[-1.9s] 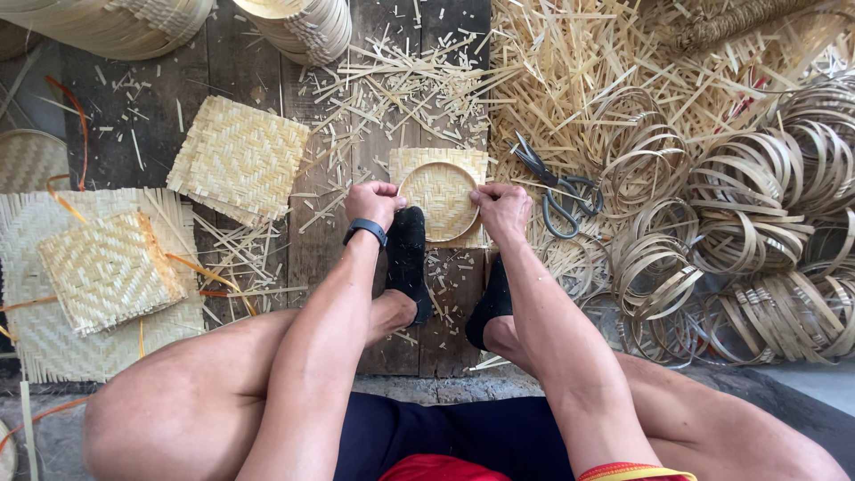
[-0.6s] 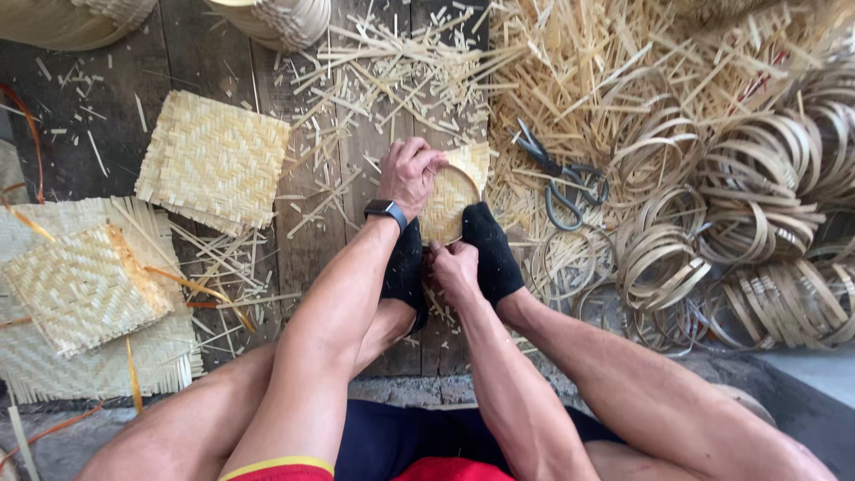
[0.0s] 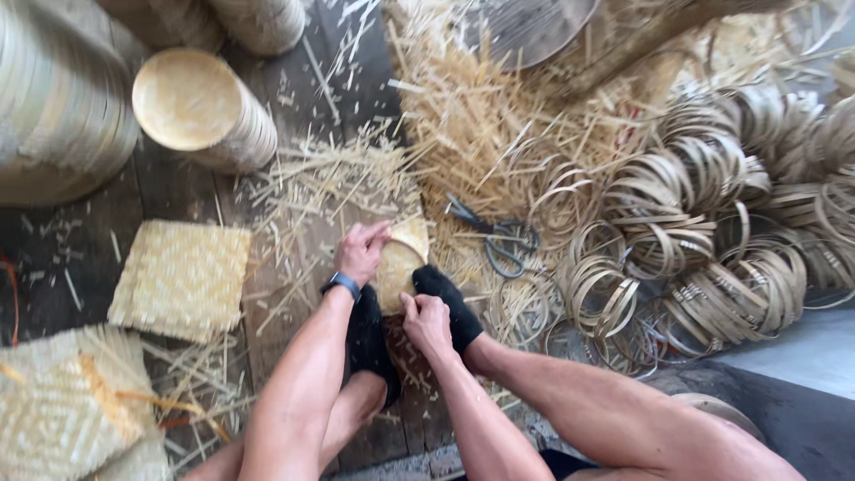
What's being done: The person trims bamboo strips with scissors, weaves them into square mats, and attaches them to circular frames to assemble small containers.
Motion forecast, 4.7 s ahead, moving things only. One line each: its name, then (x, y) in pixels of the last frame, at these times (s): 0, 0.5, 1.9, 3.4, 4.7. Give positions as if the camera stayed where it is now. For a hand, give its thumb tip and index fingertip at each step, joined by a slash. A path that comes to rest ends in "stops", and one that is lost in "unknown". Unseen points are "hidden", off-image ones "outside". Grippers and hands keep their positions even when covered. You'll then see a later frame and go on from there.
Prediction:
woven bamboo mat for a small round tray: (398, 267) (404, 271) (390, 289) (402, 266) (408, 268)
bamboo ring: (391, 274) (398, 274) (390, 290) (400, 268) (408, 268)
large metal scissors: (494, 238) (494, 238) (494, 238) (514, 281) (465, 258)
left hand: (387, 235)/(387, 230) (394, 232)/(390, 234) (353, 272)/(354, 276) (420, 294)/(409, 252) (423, 287)/(412, 244)
right hand: (404, 295)/(409, 303) (422, 241)/(429, 251) (378, 239)/(385, 231) (498, 294)/(516, 299) (488, 260)/(498, 249)

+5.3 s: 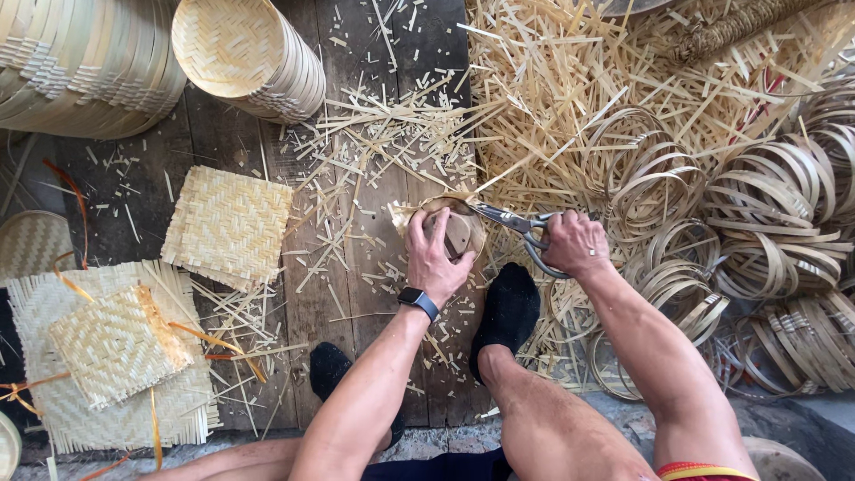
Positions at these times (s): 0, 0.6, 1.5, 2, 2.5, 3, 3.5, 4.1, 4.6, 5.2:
woven bamboo mat for a small round tray: (445, 231) (447, 232) (448, 235) (447, 237) (446, 239) (442, 237) (449, 244) (464, 261) (450, 251) (448, 239)
bamboo ring: (446, 232) (447, 236) (448, 237) (447, 237) (446, 239) (442, 237) (449, 244) (464, 261) (450, 251) (448, 239)
large metal scissors: (524, 227) (510, 227) (511, 234) (509, 232) (507, 229) (505, 227) (550, 212) (555, 224) stops
round wooden mold: (448, 232) (449, 237) (449, 238) (448, 238) (447, 241) (445, 239) (448, 247) (461, 265) (451, 251) (447, 237)
left hand: (466, 255)/(450, 211) (461, 259)/(470, 223) (463, 261)/(457, 215) (465, 257)/(463, 224) (463, 262)/(455, 215) (458, 264)/(466, 224) (437, 213)/(425, 208) (456, 225)/(453, 222) (420, 248)/(413, 239) (420, 259)/(427, 251)
right hand: (540, 233)/(559, 224) (521, 237)/(546, 215) (515, 249)/(549, 231) (521, 242)/(547, 224) (511, 245)/(542, 219) (509, 243)/(542, 229) (538, 237)/(568, 219) (482, 237)/(486, 232) (488, 249)/(486, 249) (483, 250)/(483, 255)

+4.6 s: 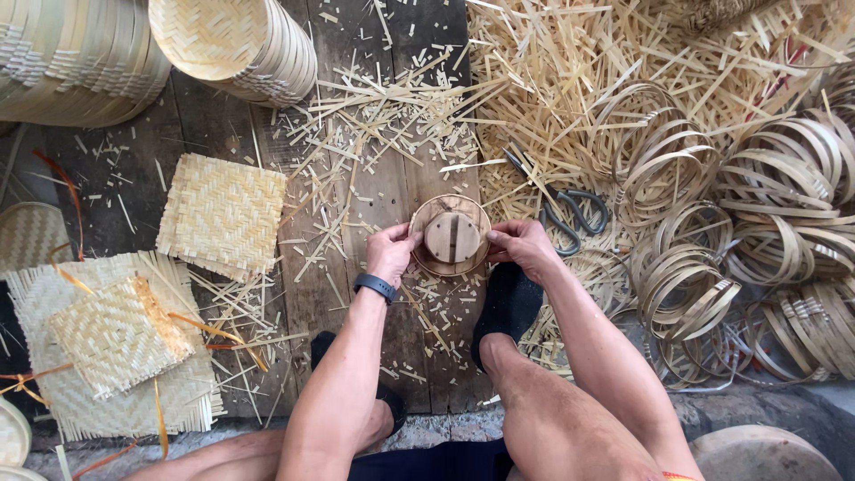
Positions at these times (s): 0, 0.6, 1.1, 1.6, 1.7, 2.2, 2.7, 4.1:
woven bamboo mat for a small round tray: (450, 237) (447, 225) (443, 227) (464, 224) (461, 218) (380, 224) (438, 265) (456, 232)
bamboo ring: (450, 237) (448, 225) (442, 225) (462, 222) (459, 216) (382, 223) (440, 264) (455, 232)
round wooden mold: (452, 237) (447, 221) (447, 228) (461, 232) (461, 230) (473, 231) hidden hidden
left hand: (419, 234)/(412, 223) (419, 245)/(426, 236) (424, 247)/(426, 231) (447, 208)/(445, 203) (441, 205)/(441, 196) (334, 200)/(352, 206) (414, 214)/(424, 223) (423, 226)/(412, 200)
right hand: (490, 234)/(487, 233) (484, 236)/(484, 241) (486, 228)/(483, 246) (438, 246)/(478, 224) (438, 246)/(476, 227) (456, 264)/(496, 208) (461, 219)/(466, 212) (495, 229)/(487, 222)

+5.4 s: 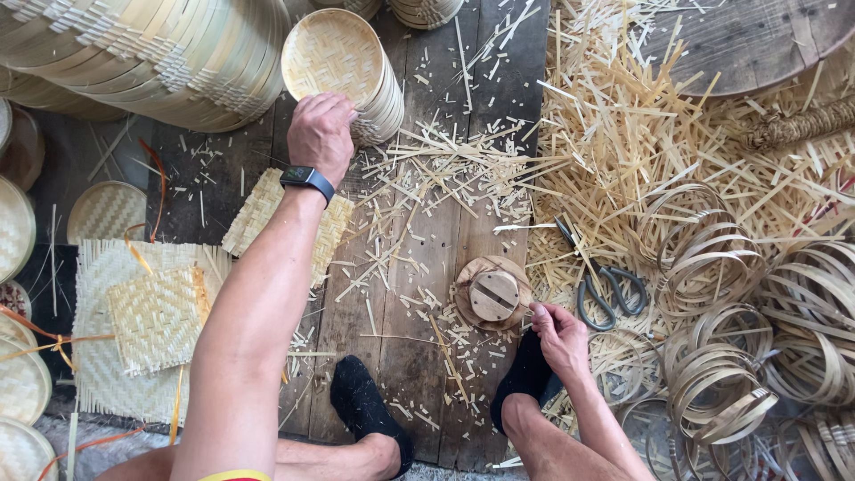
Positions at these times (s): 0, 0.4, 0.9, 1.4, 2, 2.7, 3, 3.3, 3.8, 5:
woven bamboo mat for a small round tray: (331, 59) (356, 71) stops
round wooden mold: (492, 294) (493, 292) (501, 269) hidden hidden (473, 274) hidden hidden hidden hidden
square woven bamboo mat: (285, 224) (285, 224) (284, 225) (480, 272) (482, 273) (509, 281) (479, 272) (480, 274) (475, 272) (483, 257)
left hand: (347, 110)/(353, 102) (349, 206)/(311, 164) (284, 223)/(287, 219) (472, 320)/(478, 303) (447, 278)/(440, 272) (494, 323)/(494, 316) (444, 281)/(435, 278) (441, 283)/(433, 276) (442, 282)/(430, 273) (570, 369)/(585, 348)
right hand: (538, 308)/(532, 306) (479, 327)/(514, 271) (540, 274)/(517, 283) (547, 282)/(527, 283) (516, 283)/(526, 275) (496, 319)/(492, 292) (482, 314)/(480, 281) (479, 315)/(480, 282) (634, 345)/(645, 329) (744, 373)/(758, 370)

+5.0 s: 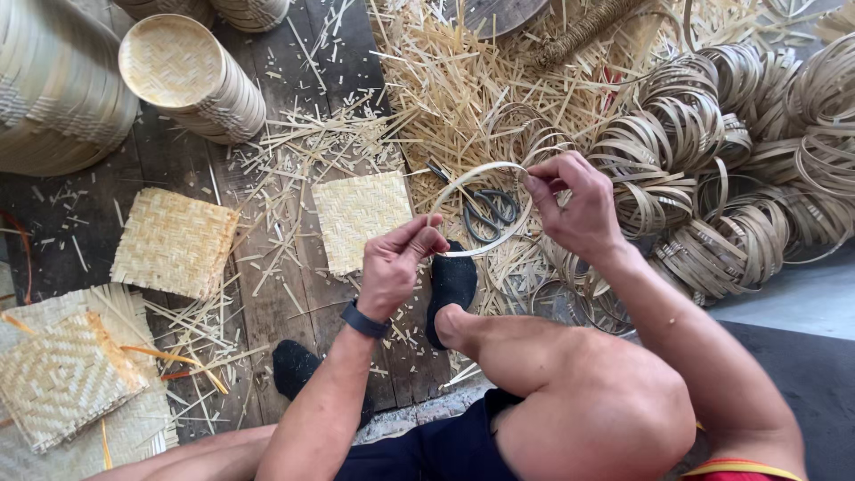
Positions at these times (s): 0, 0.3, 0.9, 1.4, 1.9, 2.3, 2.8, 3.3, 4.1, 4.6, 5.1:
thin bamboo ring: (481, 208) (512, 214) (560, 306) (560, 307) hidden hidden hidden hidden hidden hidden hidden
bamboo ring: hidden hidden hidden hidden (550, 267) (553, 238) (538, 221) (510, 188) (424, 280) (406, 273) (367, 228)
small bunch of bamboo rings: hidden hidden hidden hidden (552, 272) (551, 254) (569, 241) (597, 233) stops
left hand: (432, 234)/(439, 218) (415, 232)/(415, 211) (368, 245)/(371, 238) (365, 251)/(368, 245) (441, 266)/(443, 256) (533, 268)/(541, 253) (527, 249)/(532, 237) (463, 198)/(476, 194) (350, 162)/(387, 221) (301, 179)/(339, 230) (303, 186)/(315, 200)
right hand: (528, 180)/(535, 175) (557, 186)/(558, 180) (575, 296)/(578, 296) (540, 325)/(545, 322) (548, 287)/(545, 285) (567, 239)/(555, 239) (577, 244)/(571, 249) (530, 231)/(549, 208) (407, 229)/(391, 216) (350, 228)/(347, 216) (408, 168)/(394, 197)

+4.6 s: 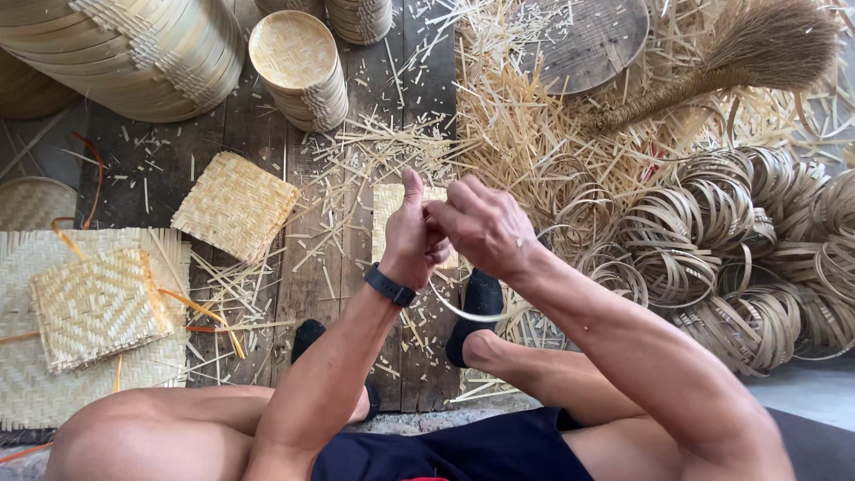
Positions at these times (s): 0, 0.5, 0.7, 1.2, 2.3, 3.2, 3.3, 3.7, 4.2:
bamboo ring: (474, 270) (447, 225) (440, 239) (428, 227) (410, 222) (414, 229) stops
left hand: (404, 169)/(423, 220) (404, 176)/(408, 190) (421, 188)/(416, 206) (389, 175)/(392, 197) (364, 173)/(367, 195) (384, 230)/(378, 218) (383, 230)/(377, 220) (384, 230)/(378, 223) (385, 234)/(380, 227)
right hand: (437, 219)/(438, 208) (499, 181)/(478, 203) (477, 193)/(483, 225) (494, 198)/(467, 220) (465, 214)/(447, 232) (446, 225)/(452, 215) stops

